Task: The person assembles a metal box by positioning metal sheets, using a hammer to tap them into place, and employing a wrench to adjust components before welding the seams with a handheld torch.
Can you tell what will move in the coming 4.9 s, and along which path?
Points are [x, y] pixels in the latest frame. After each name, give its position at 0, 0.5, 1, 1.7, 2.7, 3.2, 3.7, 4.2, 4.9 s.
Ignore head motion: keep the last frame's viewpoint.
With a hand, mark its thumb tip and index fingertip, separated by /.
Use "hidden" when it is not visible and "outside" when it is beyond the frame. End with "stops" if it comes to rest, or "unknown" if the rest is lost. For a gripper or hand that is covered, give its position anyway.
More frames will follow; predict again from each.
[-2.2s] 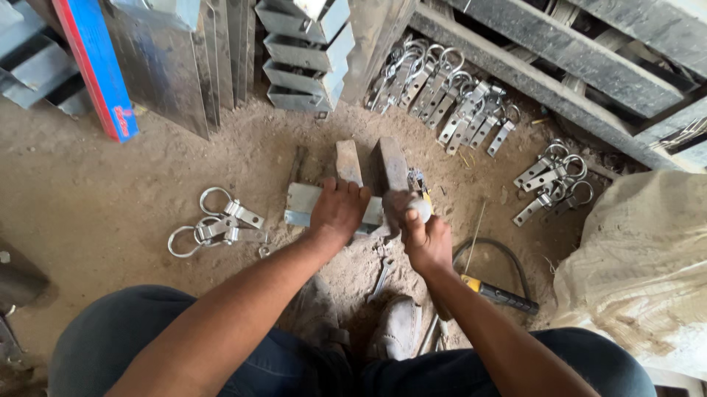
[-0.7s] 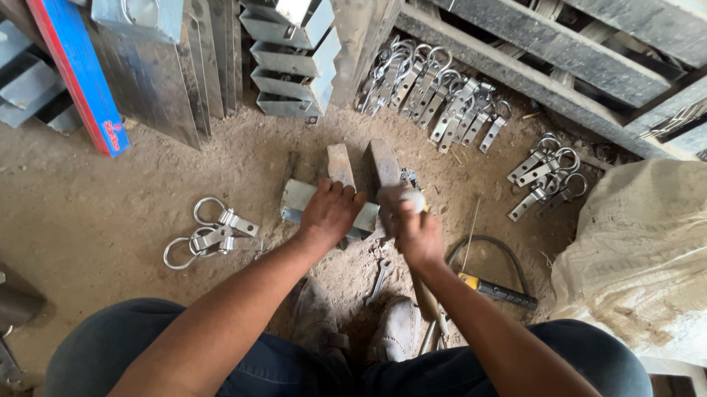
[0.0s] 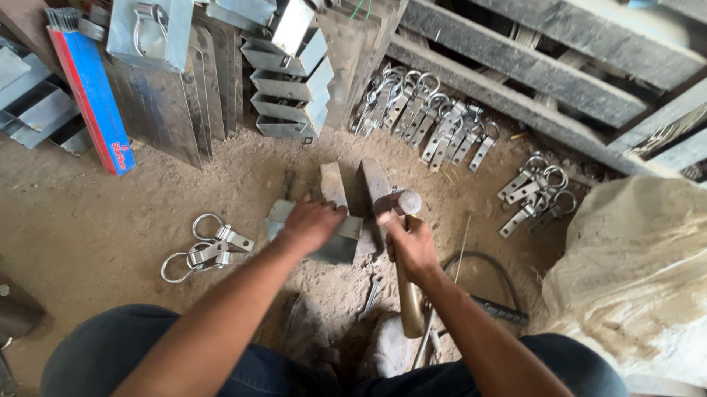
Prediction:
open galvanized metal box: [316, 232] [310, 260] [342, 231] [310, 239] [325, 241] [324, 239] [313, 249] [324, 216] [315, 220]
wooden-handled hammer with reddish head: [403, 243] [387, 253] [406, 253] [406, 236] [388, 248] [390, 236] [399, 232] [421, 242] [392, 253]
left hand: [335, 219]/[345, 208] [318, 235]/[338, 232] [341, 254]/[331, 249] [321, 236]/[311, 226] [326, 240]/[317, 231] [324, 239]/[318, 230] [325, 243]/[317, 236] [334, 209]/[330, 203] [328, 222]/[326, 220]
right hand: [383, 218]/[390, 231] [359, 248]/[364, 232] [388, 223]/[388, 236] [430, 218]/[392, 224] [382, 234]/[376, 237] [388, 223]/[385, 238] [400, 196]/[389, 226] [430, 204]/[408, 234] [379, 230]/[378, 250]

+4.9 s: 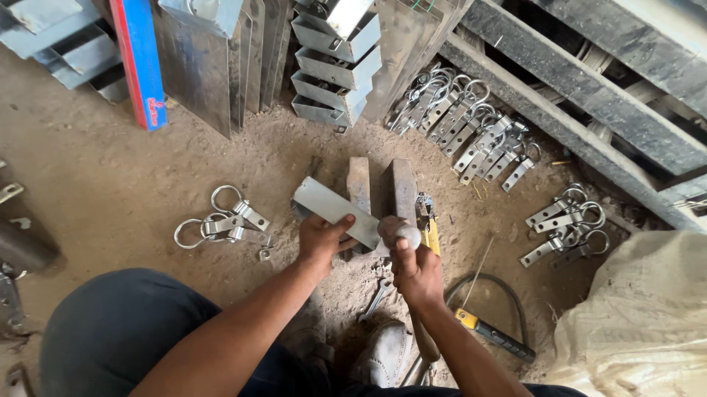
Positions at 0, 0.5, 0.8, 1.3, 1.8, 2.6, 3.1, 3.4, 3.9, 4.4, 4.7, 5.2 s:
open galvanized metal box: [337, 214] [337, 214] [336, 216] [335, 218] [337, 211] [356, 247] [323, 241] [344, 237] [344, 255] [335, 255] [340, 256] [342, 246]
wooden-handled hammer with reddish head: [411, 265] [415, 248] [412, 254] [413, 260] [410, 268] [434, 270] [390, 268] [406, 269] [421, 276] [419, 267] [405, 274] [405, 268]
left hand: [349, 219]/[348, 215] [347, 217]/[346, 215] [348, 220]/[347, 217] [348, 221]/[348, 219] [350, 217]/[350, 216] [370, 231]/[372, 231] [333, 218]/[336, 218] [357, 231]/[358, 228] [355, 244]/[354, 240] stops
right hand: [403, 239]/[396, 258] [424, 239]/[407, 250] [416, 238]/[403, 257] [409, 229]/[412, 248] [401, 255]/[403, 252] [400, 270]/[423, 272] [354, 265]/[373, 253] [384, 250]/[396, 244] [418, 236]/[408, 256] [416, 242]/[405, 252] [395, 253]/[394, 255] [397, 243]/[396, 263]

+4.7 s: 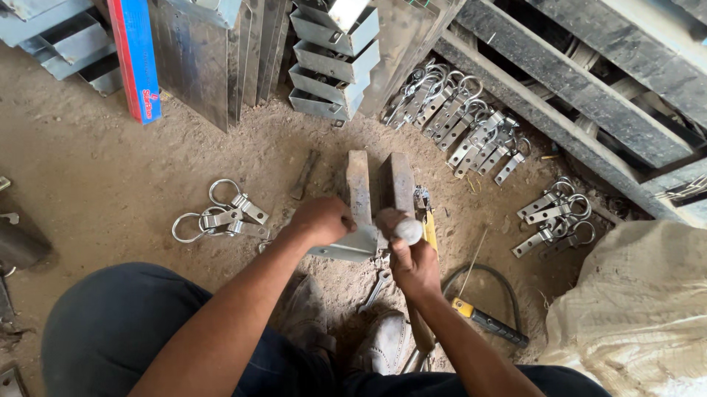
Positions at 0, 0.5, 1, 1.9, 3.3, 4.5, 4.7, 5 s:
open galvanized metal box: [340, 240] [342, 231] [343, 230] [338, 226] [370, 198] [370, 197] stops
wooden-handled hammer with reddish head: [408, 257] [407, 251] [410, 251] [435, 241] [432, 255] [426, 261] [419, 261] [416, 262]
left hand: [354, 229]/[348, 227] [353, 224]/[350, 223] [350, 222]/[349, 223] [353, 235]/[351, 220] [387, 235]/[374, 237] [388, 234]/[378, 235] [386, 232]/[378, 233] [380, 229]/[376, 226]
right hand: [398, 236]/[395, 239] [400, 226]/[396, 247] [402, 229]/[396, 250] [446, 210]/[428, 228] [421, 236]/[419, 249] [408, 247]/[411, 248] [397, 249]/[405, 250] [391, 251]/[402, 244]

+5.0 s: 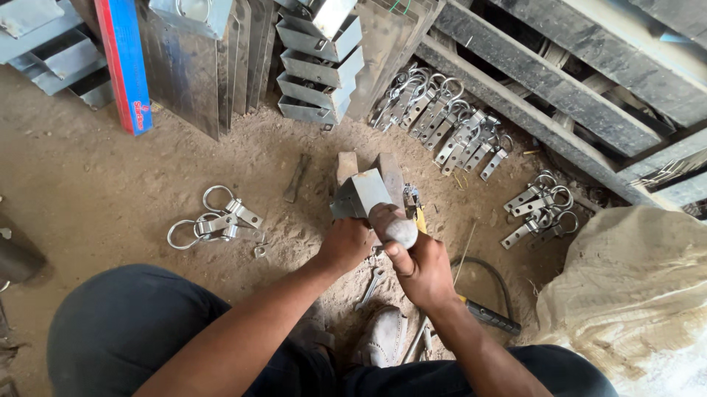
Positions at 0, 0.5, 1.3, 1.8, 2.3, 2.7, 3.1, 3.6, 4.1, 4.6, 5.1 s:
open galvanized metal box: [362, 195] [358, 194] [346, 225] [344, 228] [348, 225] [347, 226] [343, 197] [362, 212] [360, 218] [346, 191] [314, 229]
wooden-handled hammer with reddish head: [409, 256] [438, 233] [432, 253] [412, 246] [421, 235] [423, 233] [412, 246] [398, 315] [388, 328] [377, 321] [381, 323]
left hand: [374, 230]/[370, 227] [357, 200]/[362, 208] [346, 191]/[332, 210] [348, 193]/[340, 214] [350, 193]/[348, 211] [350, 196]/[347, 211] [304, 156]/[311, 153] [285, 148]/[279, 174] [286, 150]/[278, 179] [270, 140]/[281, 155] [222, 124]/[244, 177]
right hand: [385, 245]/[395, 241] [452, 222]/[420, 224] [439, 243]/[407, 231] [412, 233]/[402, 245] [419, 215]/[407, 226] [424, 211]/[408, 216] [391, 232]/[415, 250] [401, 320]/[409, 318] [396, 331]/[393, 330] [383, 332]/[377, 329] [379, 262]/[392, 217]

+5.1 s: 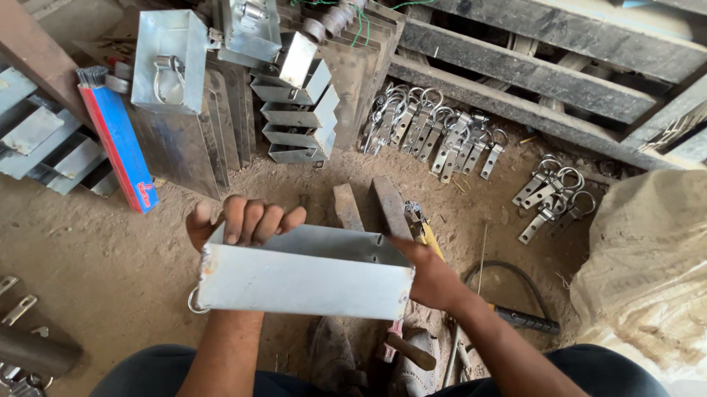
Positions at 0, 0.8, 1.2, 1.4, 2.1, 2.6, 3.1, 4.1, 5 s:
open galvanized metal box: [306, 271] [320, 261] [358, 219] [394, 219] [379, 215] [376, 219] [376, 219] [371, 228] [383, 229]
wooden-handled hammer with reddish head: [404, 346] [404, 346] [404, 346] [404, 346] [404, 346] [404, 346] [404, 346] [399, 347] [540, 253]
left hand: [197, 202]/[227, 244] [227, 192]/[249, 230] [220, 163]/[219, 154] [238, 175]/[242, 166] [297, 217]/[295, 211] [303, 222]/[302, 220] [293, 224]/[291, 220] [366, 252]/[347, 269] [352, 232]/[345, 230]
right hand: [383, 284]/[386, 237] [396, 313]/[392, 244] [398, 270]/[398, 243] [396, 263]/[394, 242] [390, 259]/[382, 253] [376, 266]/[375, 248] [390, 262]/[394, 247] [411, 371]/[403, 354] [536, 287]/[503, 278]

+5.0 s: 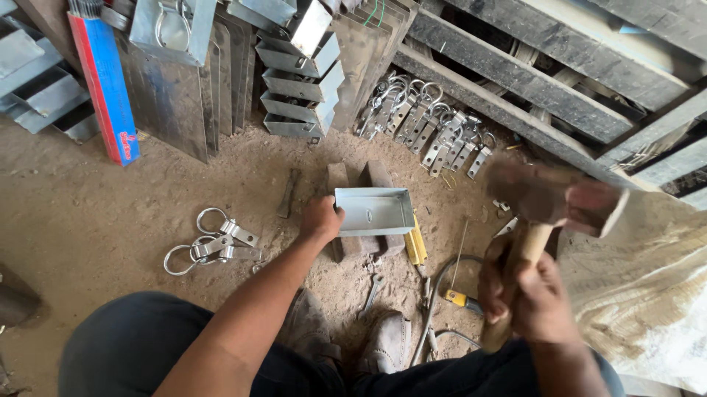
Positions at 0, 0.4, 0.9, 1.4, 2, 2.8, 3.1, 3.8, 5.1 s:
wooden-handled hammer with reddish head: [532, 237] [526, 235] [532, 236] [530, 249] [536, 237] [513, 243] [507, 239] [569, 271] [407, 204]
dark steel chisel: [288, 193] [288, 193] [288, 193] [293, 181] [359, 165] [367, 196] stops
left hand: [342, 209]/[335, 207] [344, 206]/[333, 205] [286, 178]/[285, 179] [281, 175]/[281, 178] [354, 161]/[351, 153] [370, 200]/[363, 192] [373, 201]/[370, 190] [379, 208]/[378, 194] [383, 208]/[374, 197]
right hand: [523, 269]/[492, 260] [521, 261]/[498, 260] [533, 282]/[507, 273] [513, 295]/[506, 285] [509, 268]/[504, 269] [483, 271]/[484, 271] [478, 269]/[479, 267] [547, 293]/[524, 303] [399, 206]/[404, 235]

